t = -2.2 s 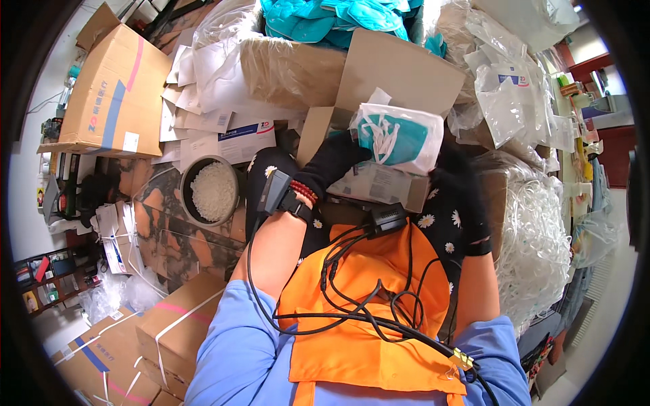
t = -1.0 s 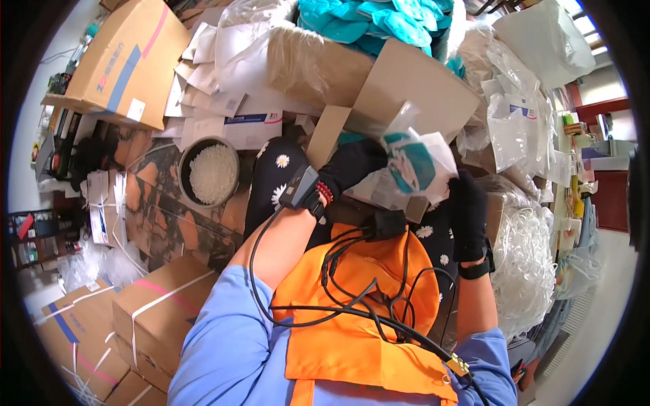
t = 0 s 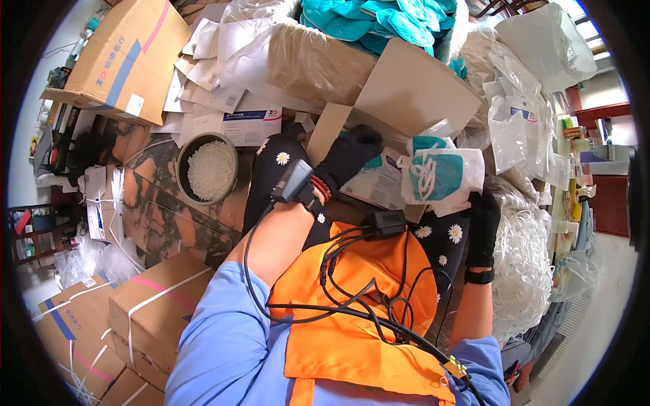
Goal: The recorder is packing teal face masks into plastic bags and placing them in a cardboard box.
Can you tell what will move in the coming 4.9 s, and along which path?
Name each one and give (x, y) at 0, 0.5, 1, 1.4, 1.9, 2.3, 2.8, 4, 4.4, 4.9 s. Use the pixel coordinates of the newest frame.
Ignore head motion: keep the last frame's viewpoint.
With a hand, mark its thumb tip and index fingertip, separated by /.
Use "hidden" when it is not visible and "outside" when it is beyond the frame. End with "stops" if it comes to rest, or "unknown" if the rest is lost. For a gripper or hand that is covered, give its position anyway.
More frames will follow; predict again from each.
stack of clear and white mask bags: (442, 178) (449, 183) (438, 177) (445, 171) (434, 176) (417, 173) (470, 170) hidden hidden hidden
stack of clear and white mask bags: hidden hidden hidden hidden hidden hidden hidden (368, 190) (372, 186) (389, 188)
teal face mask with white straps: (372, 159) (390, 142) (354, 147) (354, 147) (354, 147) (354, 147) hidden hidden hidden hidden
teal face mask with white straps: (438, 175) (444, 179) (430, 177) (439, 167) (429, 171) (414, 169) (381, 155) (372, 142) stops
left hand: (380, 150)/(379, 139) (369, 150)/(362, 137) (401, 168)/(400, 157) (405, 171)/(406, 164) (394, 161)/(396, 155) (400, 168)/(389, 155) (366, 152)/(359, 145) (344, 177)/(340, 168) (354, 177)/(345, 168) (393, 161)/(388, 149)
right hand: (474, 195)/(473, 185) (479, 199)/(480, 189) (468, 191)/(467, 182) (468, 185)/(467, 177) (459, 192)/(458, 183) (445, 191)/(443, 187) (492, 202)/(497, 193) (371, 182)/(395, 170) (394, 179)/(401, 171) (407, 186)/(407, 175)

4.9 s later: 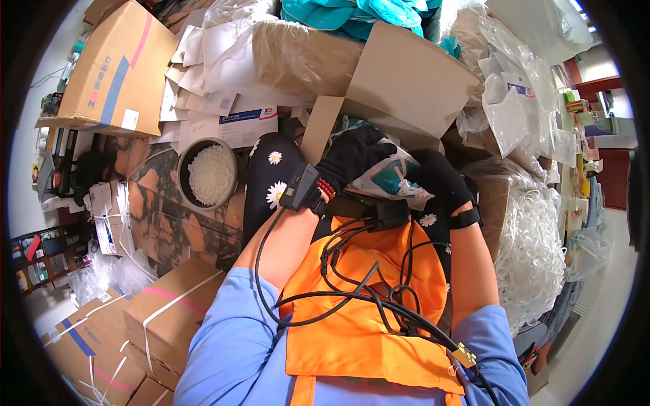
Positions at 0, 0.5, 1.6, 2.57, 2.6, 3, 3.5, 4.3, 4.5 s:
stack of clear and white mask bags: (389, 178) (378, 185) (382, 185) (388, 186) (387, 186) (370, 185) (398, 178) (387, 178) (384, 185)
left hand: (389, 149)/(384, 138) (385, 156)/(383, 151) (381, 167)/(379, 160) (392, 148)/(386, 143) (392, 148)/(387, 145) (374, 153)/(367, 150) (380, 132)/(378, 125) (381, 158)/(387, 149) (388, 159)/(391, 153)
right hand: (407, 174)/(407, 162) (386, 169)/(389, 170) (383, 155)/(394, 147) (397, 161)/(398, 154) (392, 160)/(393, 155) (380, 175)/(383, 171) (424, 157)/(426, 157) (399, 167)/(400, 162) (394, 167)/(395, 160)

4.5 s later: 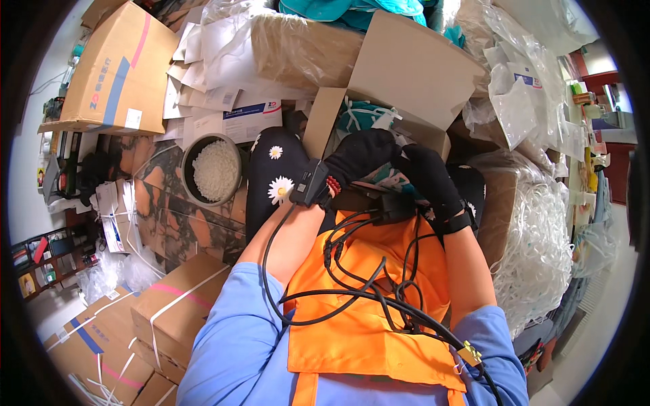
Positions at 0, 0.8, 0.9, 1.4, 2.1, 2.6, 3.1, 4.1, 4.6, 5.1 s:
stack of clear and white mask bags: (389, 178) (389, 180) (386, 180) (388, 161) (408, 180) (412, 141) (420, 152) (428, 156) stops
left hand: (392, 152)/(396, 145) (382, 153)/(390, 143) (388, 153)/(396, 141) (371, 142)/(368, 141) (413, 173)/(413, 145) (390, 138)/(390, 117) (368, 128)/(367, 110) (398, 154)/(403, 141) (403, 165)/(411, 150) (406, 168)/(414, 151)
right hand: (399, 160)/(400, 152) (400, 160)/(398, 156) (399, 160)/(396, 154) (402, 183)/(407, 182) (415, 163)/(414, 146) (438, 161)/(437, 152) (444, 177)/(443, 175) (455, 170)/(455, 167) (447, 172)/(448, 170) (447, 175)/(451, 167)

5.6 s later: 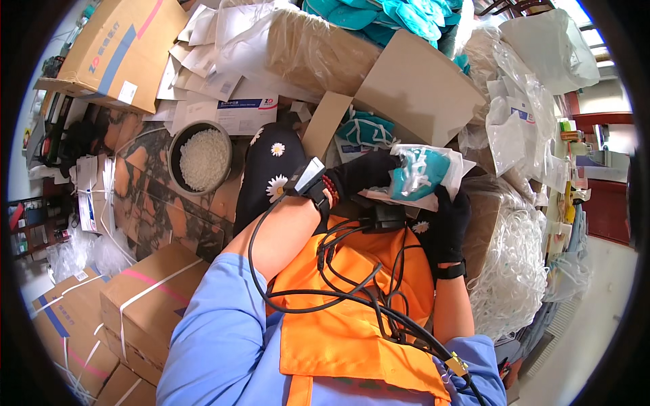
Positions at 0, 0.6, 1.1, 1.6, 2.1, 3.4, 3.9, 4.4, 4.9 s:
stack of clear and white mask bags: (425, 177) (415, 177) (440, 188) (442, 179) (431, 181) (454, 172) (441, 172) (481, 177) (587, 114)
teal face mask with white straps: (419, 173) (400, 173) (364, 130) (364, 130) (364, 130) hidden hidden hidden hidden
teal face mask with white straps: hidden hidden hidden hidden hidden (450, 166) (435, 166) (406, 140) (403, 156)
left hand: (397, 174)/(401, 166) (391, 165)/(396, 158) (393, 167)/(398, 128) (403, 165)/(406, 148) (404, 154)/(404, 149) (419, 169)/(422, 152) (408, 169)/(410, 147) (388, 145)/(385, 136) (358, 173)/(369, 155)
right hand: (440, 192)/(444, 186) (429, 198)/(435, 190) (458, 222)/(461, 210) (460, 204)/(463, 196) (452, 207)/(454, 198) (462, 203)/(463, 193) (451, 203)/(454, 191) (487, 211)/(488, 203) (577, 148)/(587, 142)

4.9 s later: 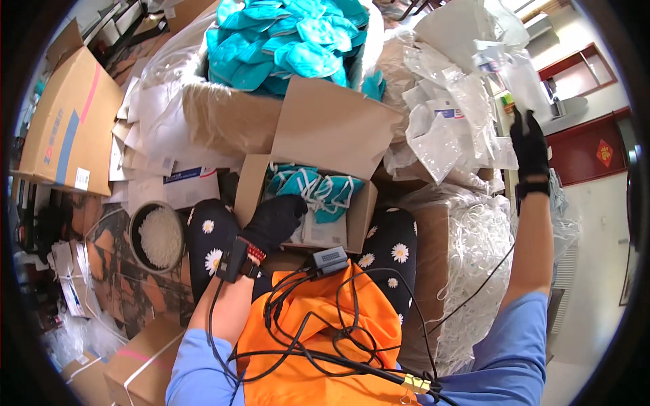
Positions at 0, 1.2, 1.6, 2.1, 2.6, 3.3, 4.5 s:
stack of clear and white mask bags: (319, 230) (319, 230) (319, 230) (319, 230) (331, 210) (331, 209) (323, 224)
left hand: (294, 224)/(301, 204) (285, 234)/(295, 210) (292, 220)/(297, 207) (306, 215)/(305, 214) (311, 197)/(304, 186) (307, 193)/(305, 180) (316, 201)/(316, 192)
right hand: (516, 121)/(526, 109) (411, 130)/(410, 113) (447, 127)/(433, 107) (349, 221)/(351, 203) (369, 188)/(369, 178) (371, 203)/(368, 191) (328, 208)/(327, 200)

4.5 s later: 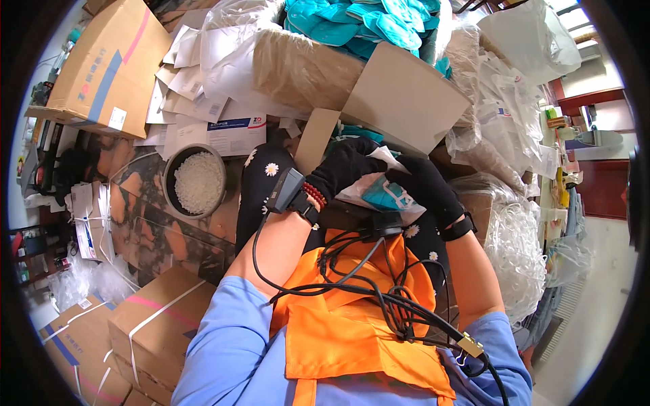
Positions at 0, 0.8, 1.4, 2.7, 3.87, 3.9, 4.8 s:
stack of clear and white mask bags: (384, 189) (376, 197) (387, 176) (378, 180) (367, 186) (367, 185) (401, 188)
left hand: (382, 165)/(382, 156) (378, 164)/(373, 163) (360, 149)/(360, 144) (370, 154)/(371, 150) (366, 152)/(362, 150) (362, 153)/(361, 146) (386, 192)/(386, 164)
right hand: (393, 174)/(391, 167) (382, 187)/(384, 186) (374, 198)/(375, 190) (370, 199)/(374, 196) (373, 190)/(376, 189) (373, 194)/(376, 193) (408, 168)/(409, 154)

